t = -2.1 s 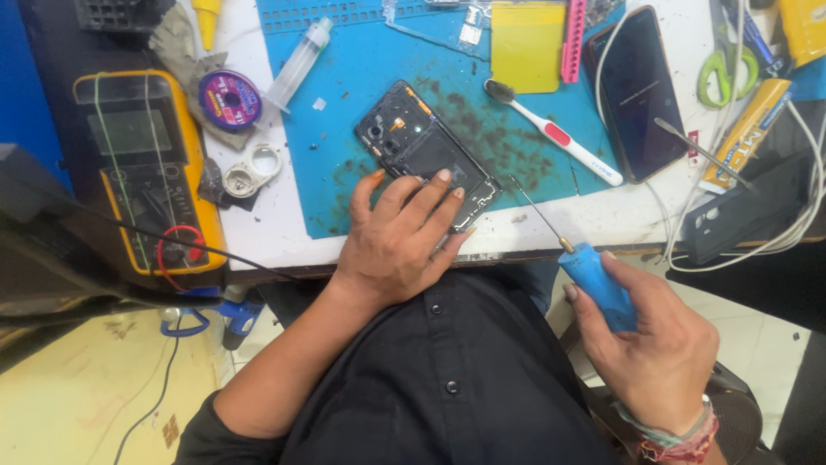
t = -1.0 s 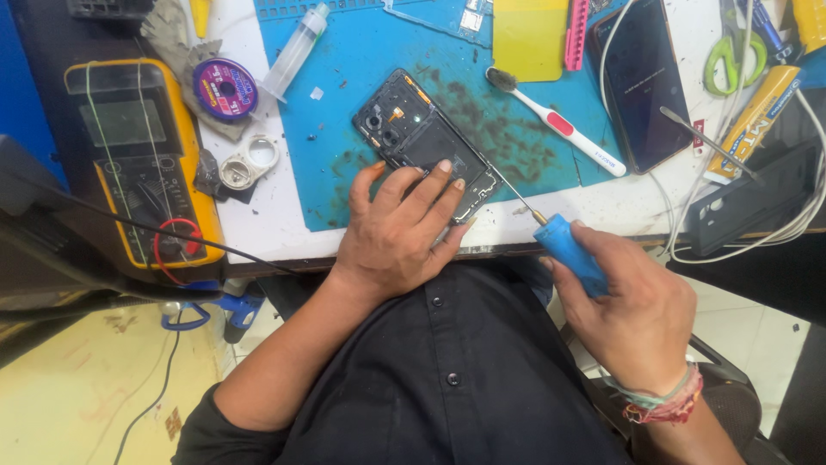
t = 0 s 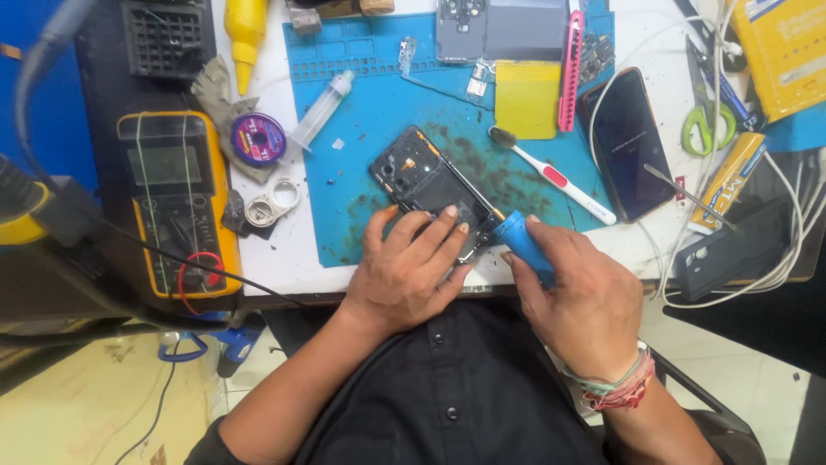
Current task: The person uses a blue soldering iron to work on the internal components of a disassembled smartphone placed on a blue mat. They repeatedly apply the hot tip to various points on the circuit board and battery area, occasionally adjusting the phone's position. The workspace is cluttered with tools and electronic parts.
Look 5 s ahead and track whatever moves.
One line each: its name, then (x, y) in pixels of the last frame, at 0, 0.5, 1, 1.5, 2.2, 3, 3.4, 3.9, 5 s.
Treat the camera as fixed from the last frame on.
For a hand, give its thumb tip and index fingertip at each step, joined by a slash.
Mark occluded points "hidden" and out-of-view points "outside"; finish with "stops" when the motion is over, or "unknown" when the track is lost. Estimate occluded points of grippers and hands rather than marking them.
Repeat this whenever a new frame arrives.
blue soldering iron: (515, 232) (495, 210) (492, 208) (493, 207) (492, 205) (503, 248) stops
right hand: (515, 255)/(531, 222) (493, 235)/(511, 198) (488, 231)/(508, 197) (483, 229)/(509, 195) (484, 229)/(510, 191) (496, 266)/(523, 236) (497, 270)/(526, 238) (497, 271)/(526, 240) (495, 270)/(519, 237)

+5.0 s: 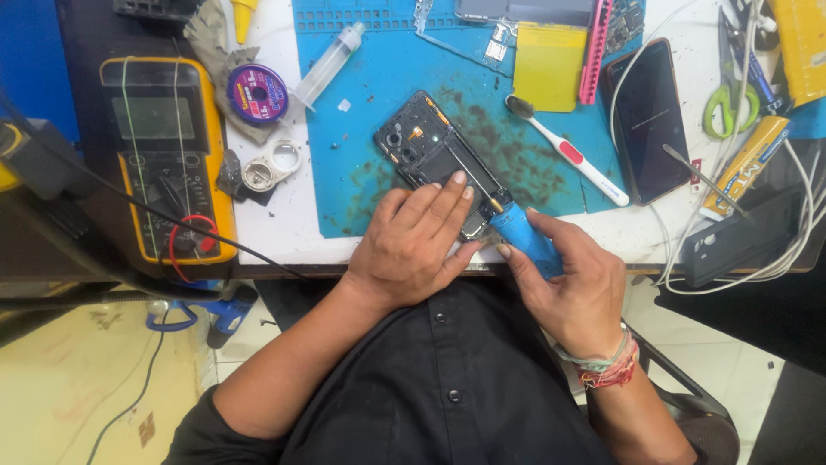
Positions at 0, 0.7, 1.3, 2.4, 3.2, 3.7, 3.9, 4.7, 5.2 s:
blue soldering iron: (512, 225) (516, 218) (516, 219) (512, 218) (510, 217) (520, 238) (523, 247) (453, 241) (452, 234)
pink utility knife: (595, 45) (595, 45) (595, 45) (595, 45) (595, 45) (595, 45) (595, 45) (618, 5) (624, 116)
left hand: (475, 244)/(468, 191) (477, 243)/(467, 193) (474, 246)/(465, 192) (474, 244)/(465, 191) (472, 246)/(464, 192) (468, 253)/(463, 207) (447, 259)/(425, 197) (465, 252)/(463, 205) (476, 241)/(474, 213)
right hand: (506, 245)/(533, 212) (506, 238)/(536, 208) (505, 237)/(535, 207) (505, 237)/(531, 205) (501, 236)/(527, 206) (517, 262)/(535, 228) (521, 279)/(531, 236) (590, 37)/(621, 9) (605, 121)/(589, 101)

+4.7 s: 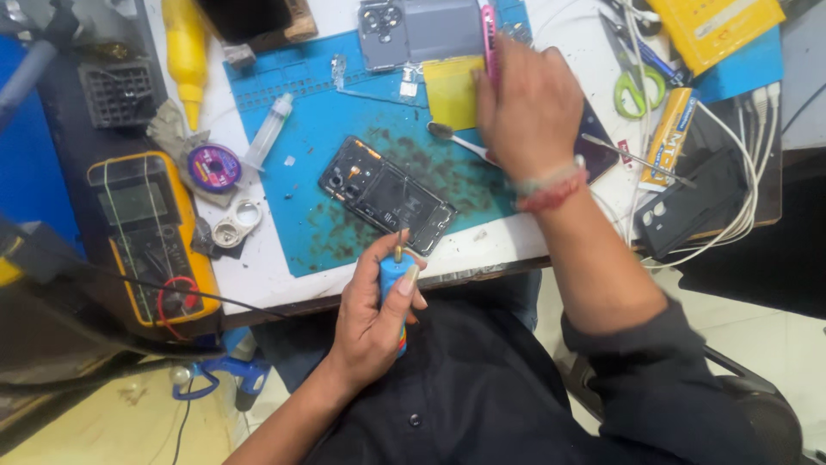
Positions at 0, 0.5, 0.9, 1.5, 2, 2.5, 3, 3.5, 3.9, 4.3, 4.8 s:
blue soldering iron: (398, 274) (402, 267) (417, 279) (390, 272) (389, 288) (428, 349) (394, 344) (521, 247) (525, 251) (555, 240) (512, 276)
disassembled black smartphone: (388, 196) (388, 196) (388, 196) (388, 196) (388, 196) (388, 196) (388, 196) (388, 196) (391, 202) (345, 165) (371, 217)
pink utility knife: (490, 49) (498, 141) (464, 202) (482, 100) (369, 75) stops
left hand: (408, 282)/(404, 239) (422, 270)/(421, 245) (435, 281)/(427, 259) (408, 273)/(398, 246) (410, 293)/(400, 263) (432, 374)/(438, 339) (412, 361)/(410, 326) (412, 259)/(416, 177) (392, 226)/(403, 197) (357, 168)/(338, 141) (346, 276)/(316, 238)
right hand: (482, 77)/(500, 50) (496, 145)/(481, 131) (503, 196)/(495, 191) (485, 168)/(495, 169) (420, 210)/(411, 166) (524, 337)/(521, 332) (640, 314)/(638, 298) (506, 285)/(502, 247) (510, 277)/(504, 252) (547, 261)/(541, 233) (501, 303)/(528, 261)

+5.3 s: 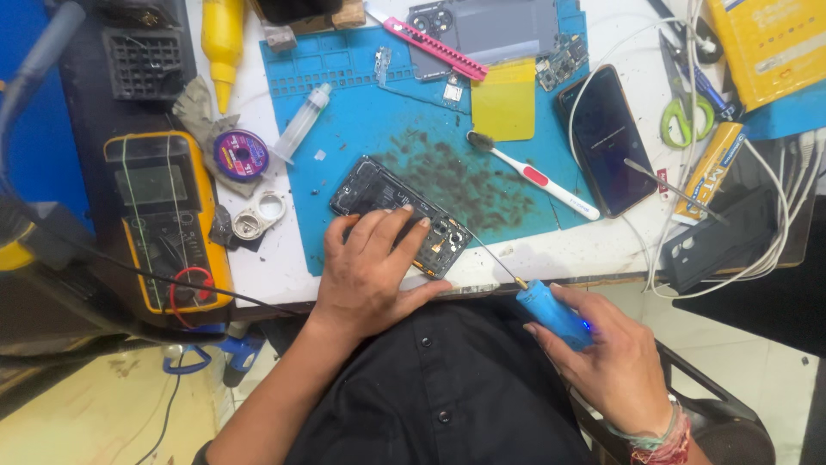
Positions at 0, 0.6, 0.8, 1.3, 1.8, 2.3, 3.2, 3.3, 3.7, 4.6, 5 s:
blue soldering iron: (541, 302) (527, 289) (523, 287) (519, 281) (508, 272) (492, 263) (484, 254) (484, 253) (484, 250) (465, 239) (447, 226)
left hand: (445, 282)/(421, 223) (445, 283)/(421, 227) (445, 282)/(421, 227) (445, 282)/(420, 226) (444, 282)/(420, 226) (447, 280)/(419, 211) (447, 281)/(419, 208) stops
right hand: (532, 330)/(555, 288) (522, 315)/(544, 282) (519, 312)/(541, 280) (515, 306)/(536, 271) (504, 298)/(523, 264) (492, 288)/(506, 253) (489, 279)/(499, 244) (488, 277)/(498, 242) (488, 278)/(497, 238) (468, 265)/(477, 227) (450, 252)/(461, 214)

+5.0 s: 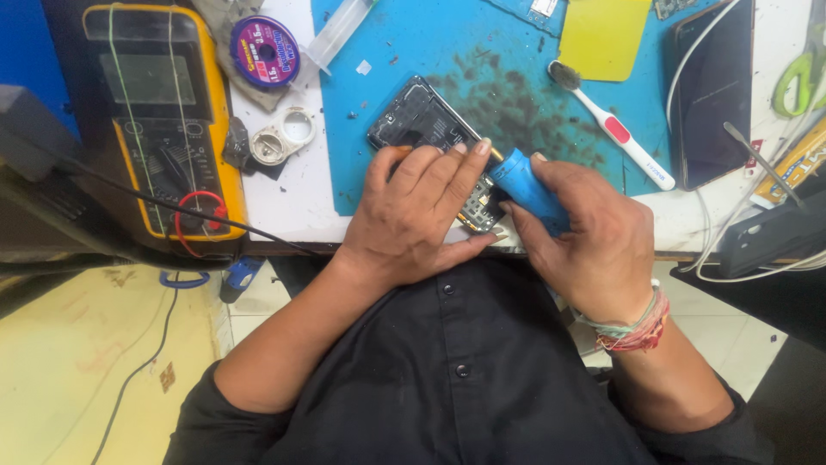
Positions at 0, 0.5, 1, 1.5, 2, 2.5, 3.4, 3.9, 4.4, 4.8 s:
blue soldering iron: (515, 174) (510, 170) (507, 177) (493, 185) (492, 193) (486, 204) (483, 211) (481, 219) stops
left hand: (493, 232)/(483, 143) (494, 232)/(483, 151) (491, 233)/(480, 154) (451, 216)/(370, 141) (444, 214)/(355, 140) (443, 214)/(348, 136) (446, 214)/(333, 136) (446, 216)/(328, 135) stops
right hand: (511, 206)/(537, 163) (502, 200)/(530, 158) (496, 206)/(526, 168) (490, 215)/(514, 173) (491, 224)/(515, 183) (490, 233)/(506, 191) (487, 238)/(502, 196) (487, 246)/(494, 201) stops

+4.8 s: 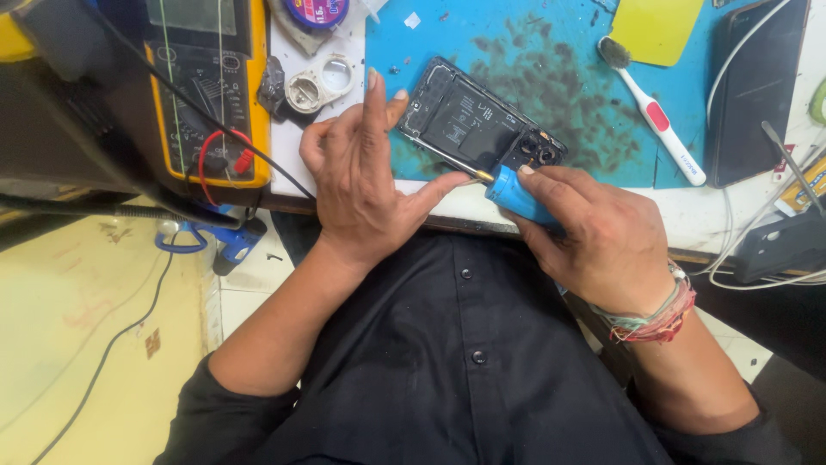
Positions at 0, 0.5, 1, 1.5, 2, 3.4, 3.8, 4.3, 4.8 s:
blue soldering iron: (510, 190) (515, 197) (516, 198) (528, 207) (539, 215) (527, 216) (539, 223) (561, 234) (586, 248)
left hand: (469, 183)/(369, 80) (467, 183)/(373, 78) (467, 180)/(375, 76) (468, 184)/(386, 79) (469, 182)/(386, 79) (470, 185)/(390, 82) (468, 183)/(392, 82) stops
right hand: (512, 217)/(524, 172) (521, 227)/(531, 184) (521, 227)/(532, 186) (534, 236)/(545, 196) (544, 245)/(556, 203) (535, 242)/(547, 203) (545, 243)/(556, 210) (568, 255)/(579, 222) (597, 269)/(605, 237)

